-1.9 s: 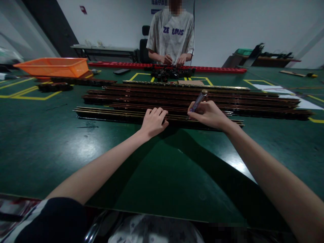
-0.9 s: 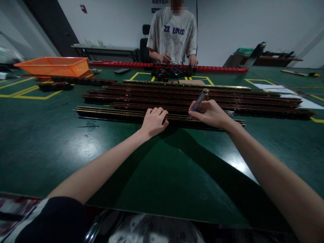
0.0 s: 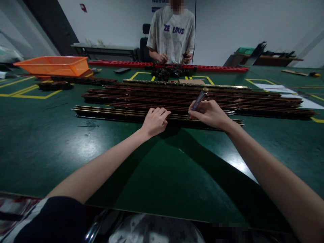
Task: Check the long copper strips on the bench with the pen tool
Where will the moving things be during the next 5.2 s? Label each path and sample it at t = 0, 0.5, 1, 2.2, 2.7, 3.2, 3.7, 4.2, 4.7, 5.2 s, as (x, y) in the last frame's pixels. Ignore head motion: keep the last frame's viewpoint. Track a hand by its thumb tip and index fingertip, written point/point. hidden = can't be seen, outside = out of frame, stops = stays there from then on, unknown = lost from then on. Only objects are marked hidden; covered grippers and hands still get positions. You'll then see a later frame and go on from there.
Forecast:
narrow bundle of long copper strips: (158, 117) (155, 117) (152, 117) (146, 116) (146, 116) (145, 116) (145, 116) (143, 116) stops
left hand: (165, 119)/(171, 113) (170, 122)/(168, 113) (170, 120)/(166, 114) (165, 119)/(167, 113) (165, 119)/(167, 113) (165, 119)/(168, 113) (165, 119)/(168, 113) (166, 120)/(169, 113) (171, 122)/(168, 114) (170, 120)/(166, 114)

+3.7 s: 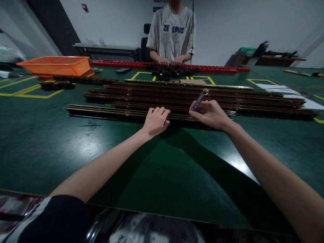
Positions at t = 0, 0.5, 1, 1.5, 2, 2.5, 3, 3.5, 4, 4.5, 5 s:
narrow bundle of long copper strips: (146, 115) (144, 116) (144, 116) (142, 115) (139, 115) (139, 115) (139, 114) (135, 115) (131, 114) (131, 114) (128, 113)
left hand: (166, 119)/(169, 113) (167, 120)/(170, 113) (173, 122)/(170, 114) (172, 120)/(168, 114) (170, 119)/(166, 114) (170, 119)/(166, 113) (170, 120)/(169, 112) (168, 119)/(169, 112) stops

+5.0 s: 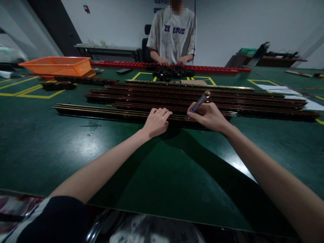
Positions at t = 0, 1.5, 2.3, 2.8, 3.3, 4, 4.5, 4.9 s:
narrow bundle of long copper strips: (129, 114) (124, 114) (123, 114) (123, 113) (121, 114) (118, 114) (114, 113) (114, 113)

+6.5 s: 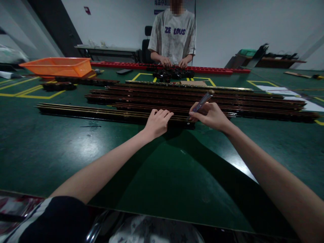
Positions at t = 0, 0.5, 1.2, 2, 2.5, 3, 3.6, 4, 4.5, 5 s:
purple syringe-like pen tool: (202, 102) (204, 101) (205, 101) (206, 100) (206, 99) (192, 114) (180, 127) (185, 127) (197, 125) (195, 124)
narrow bundle of long copper strips: (110, 113) (109, 114) (109, 113) (109, 113) (109, 113) (111, 114) (117, 115) (129, 116) (143, 116) (145, 116)
left hand: (164, 120)/(172, 114) (163, 121)/(173, 114) (164, 120)/(173, 114) (162, 121)/(172, 114) (162, 121)/(171, 113) (163, 120)/(169, 112) (168, 121)/(168, 114) (168, 122)/(169, 113) (163, 120)/(160, 111) (160, 119)/(158, 110)
right hand: (187, 115)/(191, 114) (191, 114)/(194, 115) (193, 115)/(196, 115) (196, 114)/(198, 116) (196, 113)/(198, 115) unknown

